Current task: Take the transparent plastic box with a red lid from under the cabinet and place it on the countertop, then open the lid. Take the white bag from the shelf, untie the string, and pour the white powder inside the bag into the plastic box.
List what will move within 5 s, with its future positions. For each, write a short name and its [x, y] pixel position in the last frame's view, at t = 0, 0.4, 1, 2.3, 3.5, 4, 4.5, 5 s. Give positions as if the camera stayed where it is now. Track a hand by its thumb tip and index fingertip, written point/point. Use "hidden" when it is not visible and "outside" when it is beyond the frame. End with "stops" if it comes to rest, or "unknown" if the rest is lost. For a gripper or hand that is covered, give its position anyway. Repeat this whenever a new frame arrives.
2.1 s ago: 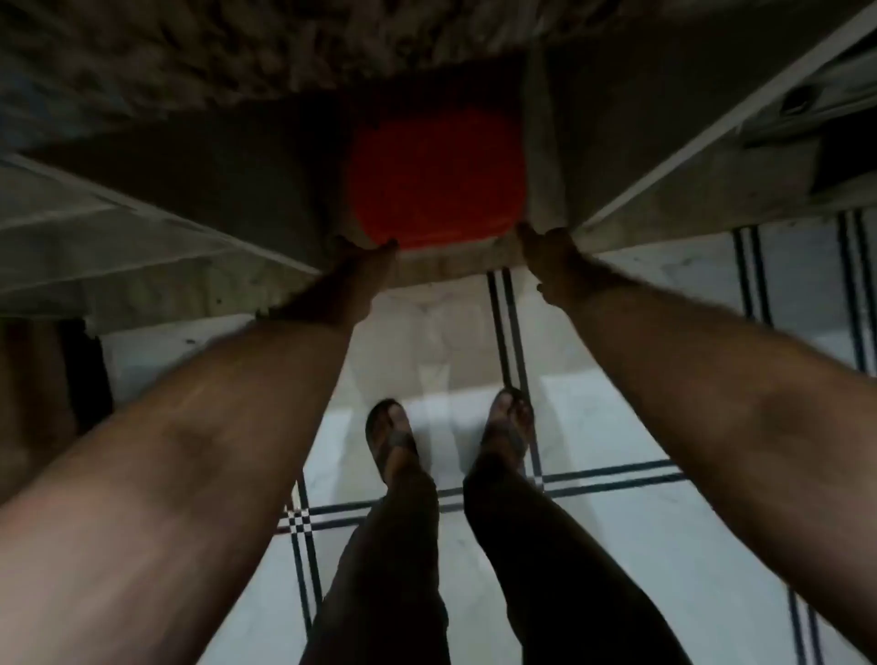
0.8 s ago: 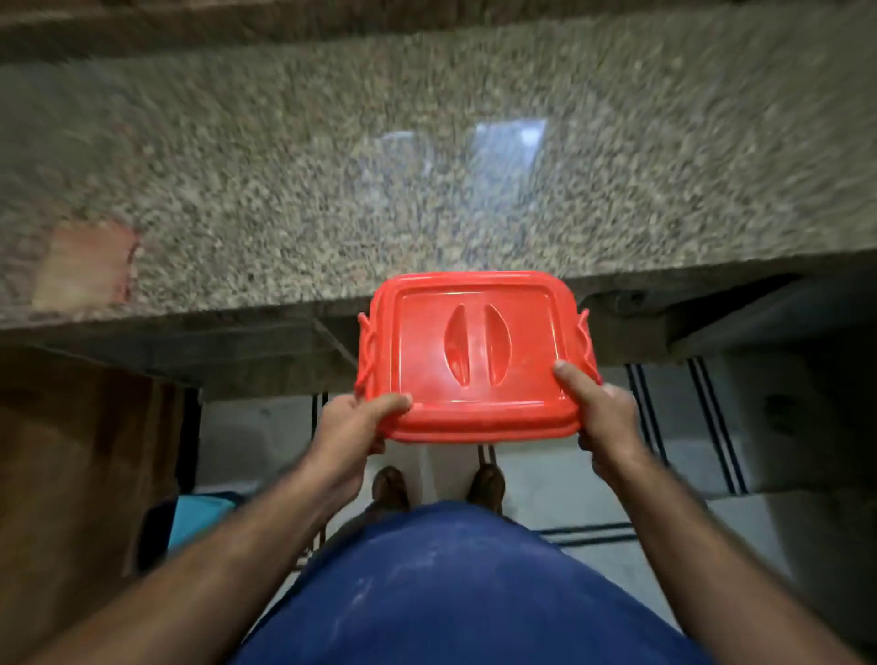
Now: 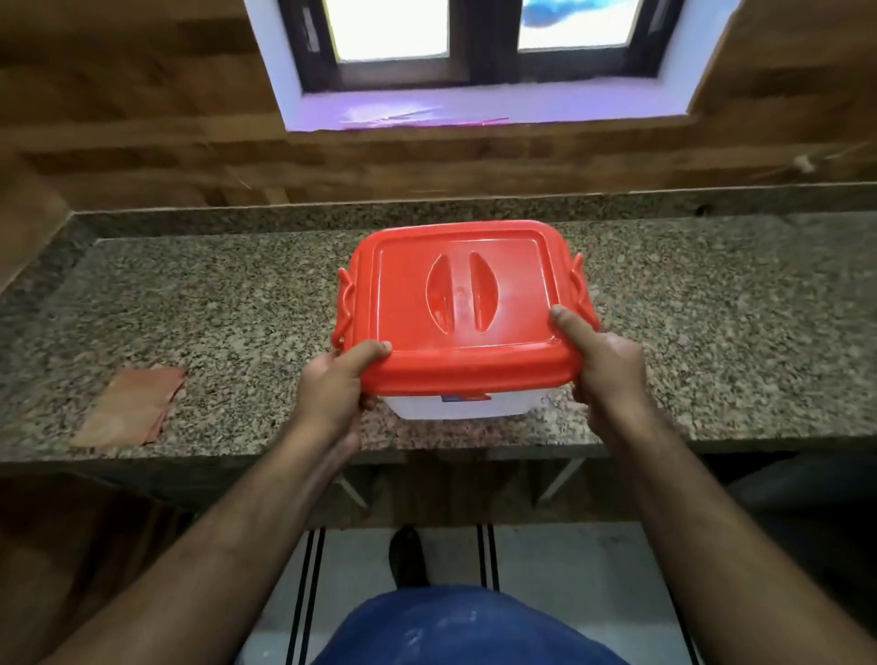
transparent plastic box: [463, 384] [441, 325] [451, 282] stops
red plastic lid: [463, 304] [436, 254] [444, 253] [446, 193] [578, 298] [583, 271] stops
left hand: [388, 347]/[375, 348] [371, 273]/[364, 297] [335, 258]/[354, 290] [327, 251]/[371, 273] [475, 294]/[435, 320] [471, 286]/[438, 311] [242, 152]/[245, 173] outside
right hand: [556, 312]/[557, 339] [524, 253]/[521, 297] [549, 246]/[547, 283] [511, 191]/[521, 185] [580, 363]/[573, 344] [568, 228]/[553, 236] [284, 106]/[302, 105] outside

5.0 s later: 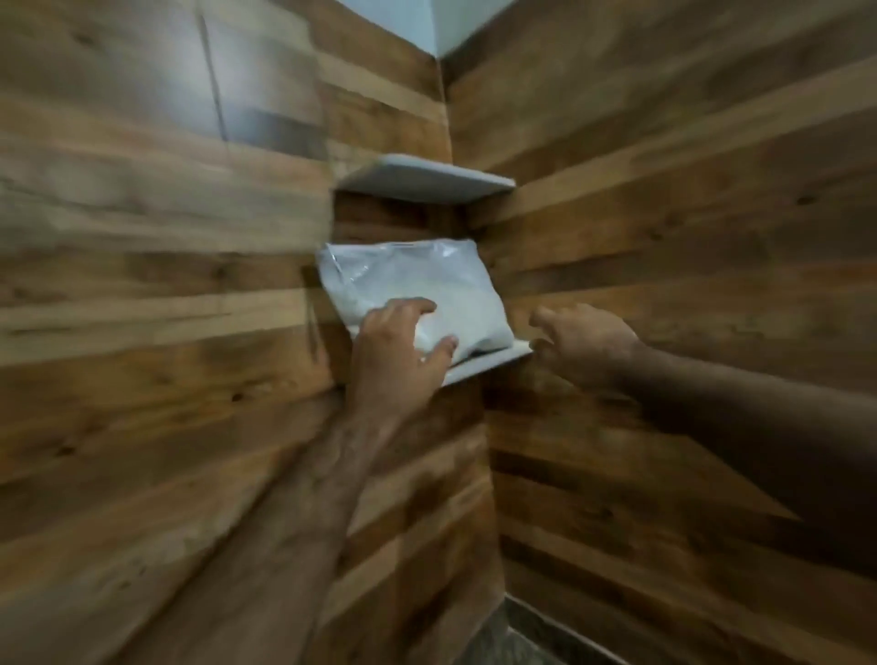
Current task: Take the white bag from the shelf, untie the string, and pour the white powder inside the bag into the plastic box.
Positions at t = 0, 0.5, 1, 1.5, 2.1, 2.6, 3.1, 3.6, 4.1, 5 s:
white zip bag: [418, 302] [439, 333] [449, 325] [547, 370] outside outside outside outside outside outside
left hand: [458, 337]/[432, 310] [343, 264]/[324, 270] [364, 238]/[359, 258] [491, 267]/[483, 312] unknown
right hand: [529, 345]/[534, 333] [434, 260]/[423, 248] [452, 241]/[440, 243] [623, 263]/[595, 276] outside outside unknown

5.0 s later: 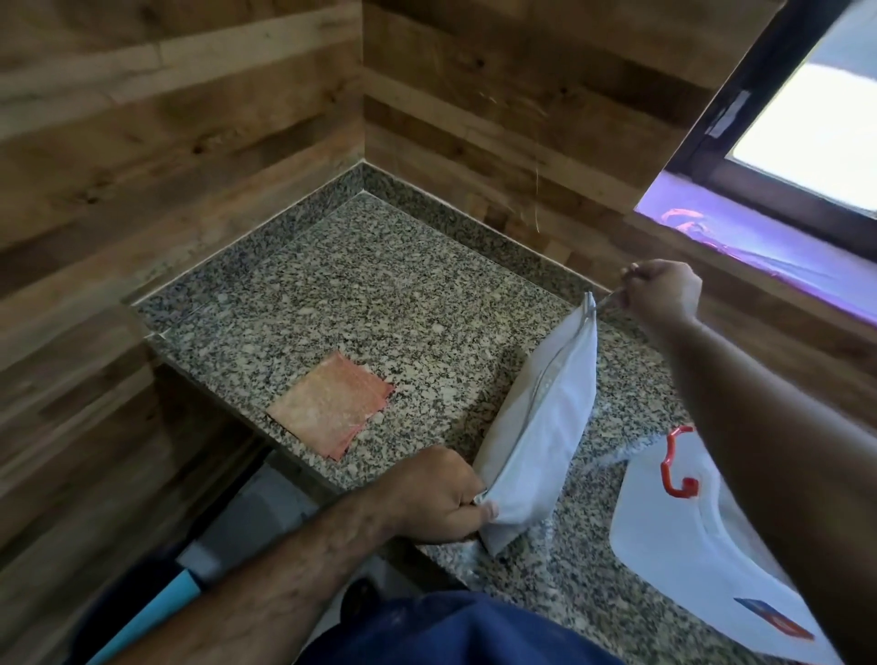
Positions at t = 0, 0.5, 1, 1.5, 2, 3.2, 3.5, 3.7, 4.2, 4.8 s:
white zip bag: [539, 425] [542, 423] [538, 430] [541, 427] [549, 382] outside outside outside outside outside
left hand: [496, 499]/[447, 503] [514, 503]/[451, 494] [539, 403]/[502, 406] [545, 435]/[510, 439] [514, 323]/[496, 383] [753, 24]/[743, 85] [874, 42]/[851, 107] outside outside outside
right hand: [629, 274]/[623, 277] [597, 257]/[618, 267] [533, 317]/[587, 358] [563, 343]/[578, 371] [587, 284]/[606, 326] outside outside outside outside outside

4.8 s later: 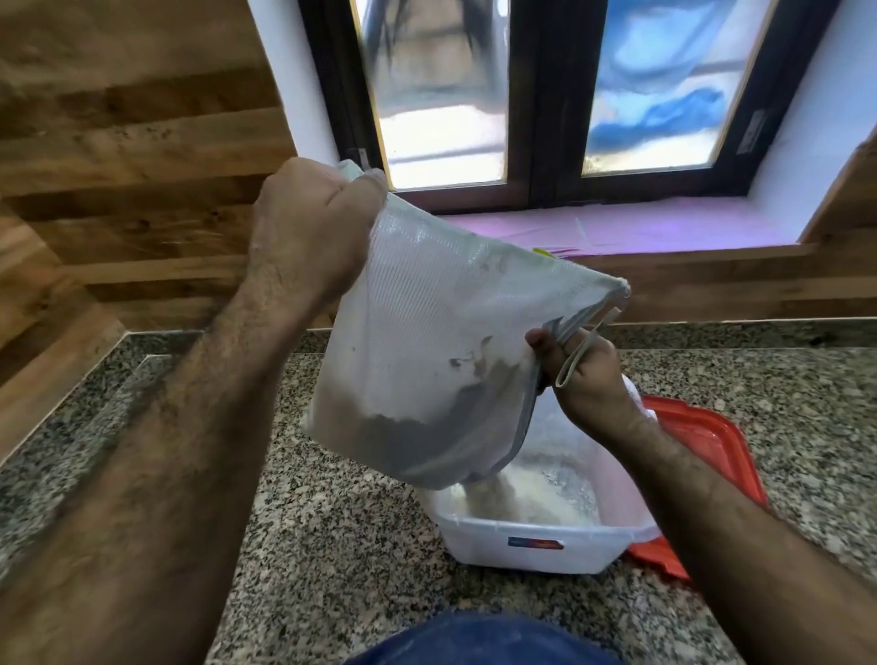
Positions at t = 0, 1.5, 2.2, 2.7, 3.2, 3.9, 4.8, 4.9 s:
white zip bag: [445, 343] [499, 396] [484, 397] [507, 400] [520, 398] [535, 394] [520, 388] [525, 392]
left hand: [379, 166]/[357, 235] [554, 251]/[494, 296] [309, 356]/[337, 361] [361, 321]/[366, 338] [377, 318]/[394, 345] [421, 360]/[430, 383] [407, 341]/[394, 365] [414, 345]/[398, 371]
right hand: [533, 328]/[534, 359] [590, 341]/[580, 351] [605, 374]/[592, 387] [630, 385]/[623, 362] [647, 394]/[634, 364] [680, 376]/[671, 359] [744, 318]/[709, 320] [697, 313]/[699, 301]

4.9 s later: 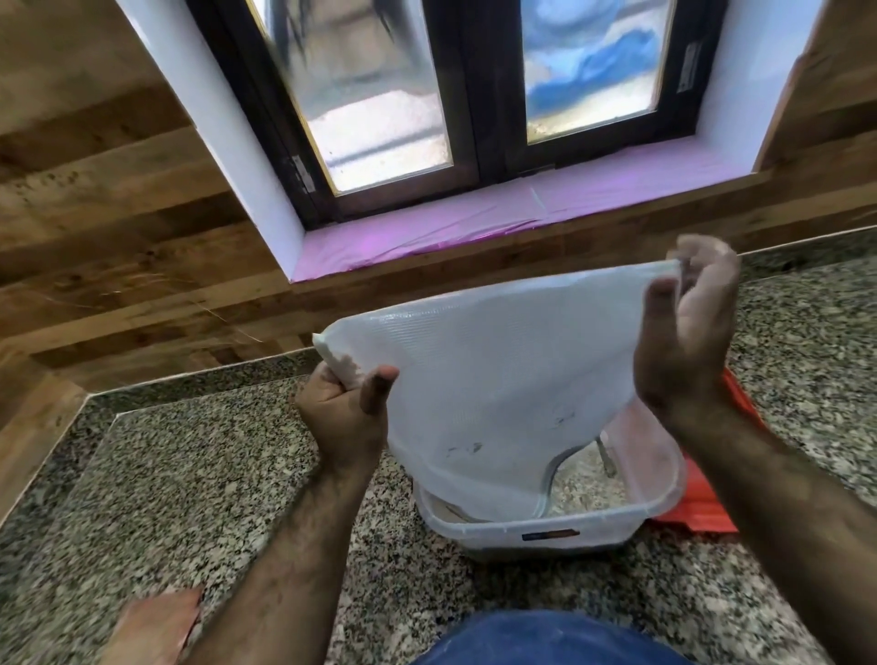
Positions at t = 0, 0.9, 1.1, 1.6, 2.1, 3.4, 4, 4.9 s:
white zip bag: [504, 384] [489, 379] [494, 380] [497, 390] [496, 390] [499, 379] [478, 377] [465, 347]
left hand: [376, 357]/[369, 386] [304, 331]/[330, 333] [299, 327]/[279, 282] [256, 366]/[271, 307] [315, 379]/[347, 313] [458, 271]/[376, 300] [452, 281]/[371, 308] [377, 273]/[307, 317]
right hand: [667, 266]/[668, 252] [455, 264]/[509, 285] [459, 259]/[517, 276] [475, 280]/[525, 295] [483, 272]/[531, 294] [525, 283]/[528, 211] [527, 306]/[553, 225] [640, 217]/[607, 272]

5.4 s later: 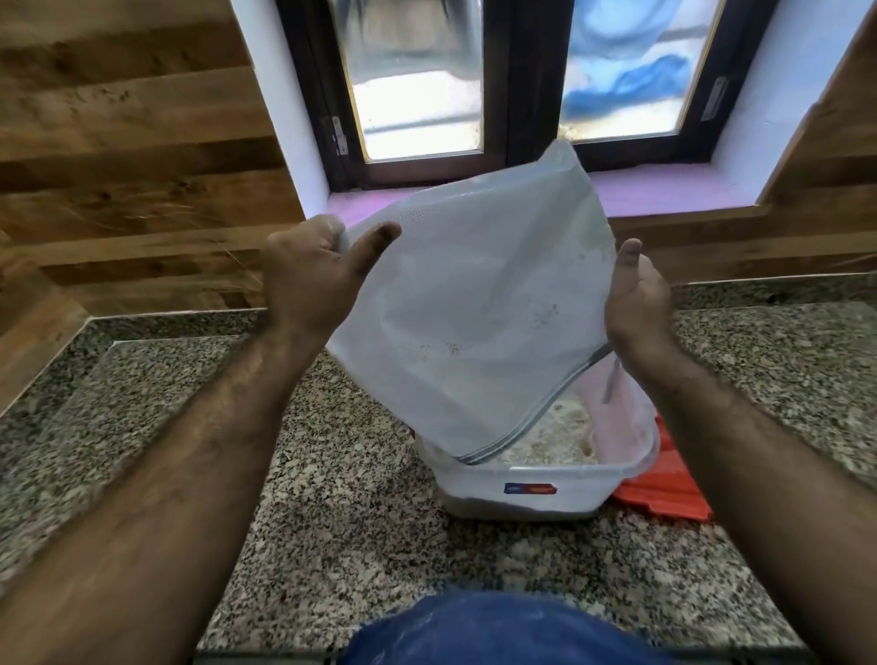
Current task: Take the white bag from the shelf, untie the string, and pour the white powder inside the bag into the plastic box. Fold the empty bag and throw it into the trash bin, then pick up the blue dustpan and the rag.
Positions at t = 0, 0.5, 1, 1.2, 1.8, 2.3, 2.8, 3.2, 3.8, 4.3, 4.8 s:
red plastic lid: [666, 473] [666, 473] [666, 473] [666, 473] [666, 473] [666, 473] [666, 473] [666, 473] [666, 473] [675, 426] [709, 374]
white zip bag: [477, 304] [447, 300] [417, 315] [350, 325] [301, 464] [290, 469] [299, 470] stops
left hand: [390, 224]/[336, 269] [316, 293]/[337, 331] [317, 323]/[334, 351] [267, 351]/[293, 367] [236, 499]/[228, 500] [283, 435]/[284, 395] [300, 466]/[312, 402] [299, 441]/[317, 401] [458, 399]/[459, 373] [573, 488]/[513, 456] [574, 482]/[517, 444]
right hand: [633, 237]/[600, 266] [574, 263]/[544, 263] [487, 242]/[481, 230] [383, 242]/[371, 241] [349, 422]/[346, 416] [252, 521]/[282, 455] [240, 559]/[286, 473] [281, 529]/[307, 482] [511, 349]/[510, 337] [616, 494]/[634, 479] [674, 359]/[672, 361]

